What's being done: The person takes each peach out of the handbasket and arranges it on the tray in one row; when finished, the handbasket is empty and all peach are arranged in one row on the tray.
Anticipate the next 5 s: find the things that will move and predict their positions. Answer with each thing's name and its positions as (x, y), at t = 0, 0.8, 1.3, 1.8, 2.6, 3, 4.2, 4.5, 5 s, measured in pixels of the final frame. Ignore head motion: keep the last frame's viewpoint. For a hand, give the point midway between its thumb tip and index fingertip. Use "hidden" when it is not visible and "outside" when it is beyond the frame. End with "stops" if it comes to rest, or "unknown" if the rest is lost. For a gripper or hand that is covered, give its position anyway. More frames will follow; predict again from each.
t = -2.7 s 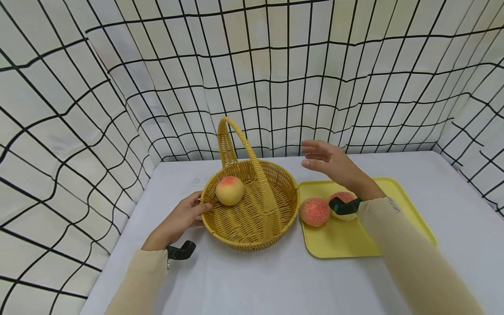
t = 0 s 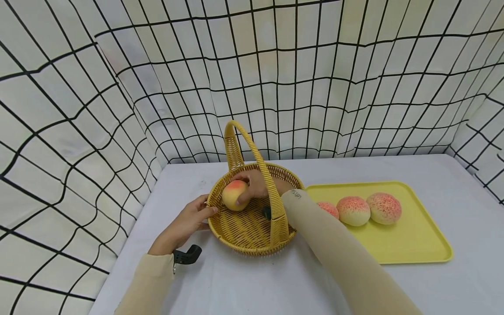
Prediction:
smooth yellow peach with red blush: (235, 195) (256, 179) (280, 172) (306, 168) (366, 174) (390, 178) (415, 197) (414, 199) (414, 202)
right hand: (224, 192) (246, 174) (268, 169) (294, 164) (354, 169) (378, 173) (401, 192) (401, 194) (400, 196)

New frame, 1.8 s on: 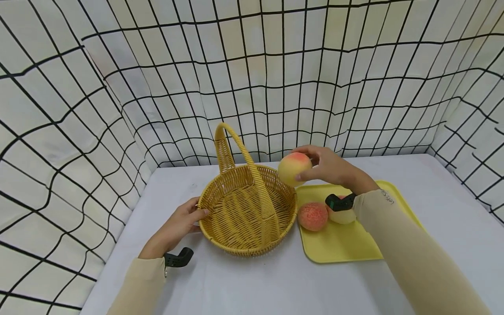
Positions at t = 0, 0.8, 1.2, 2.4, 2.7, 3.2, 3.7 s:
smooth yellow peach with red blush: (295, 169) (353, 174) (375, 177) (398, 195) (398, 197) (398, 200) hidden
right hand: (283, 165) (341, 169) (364, 172) (386, 190) (386, 192) (385, 195) unknown

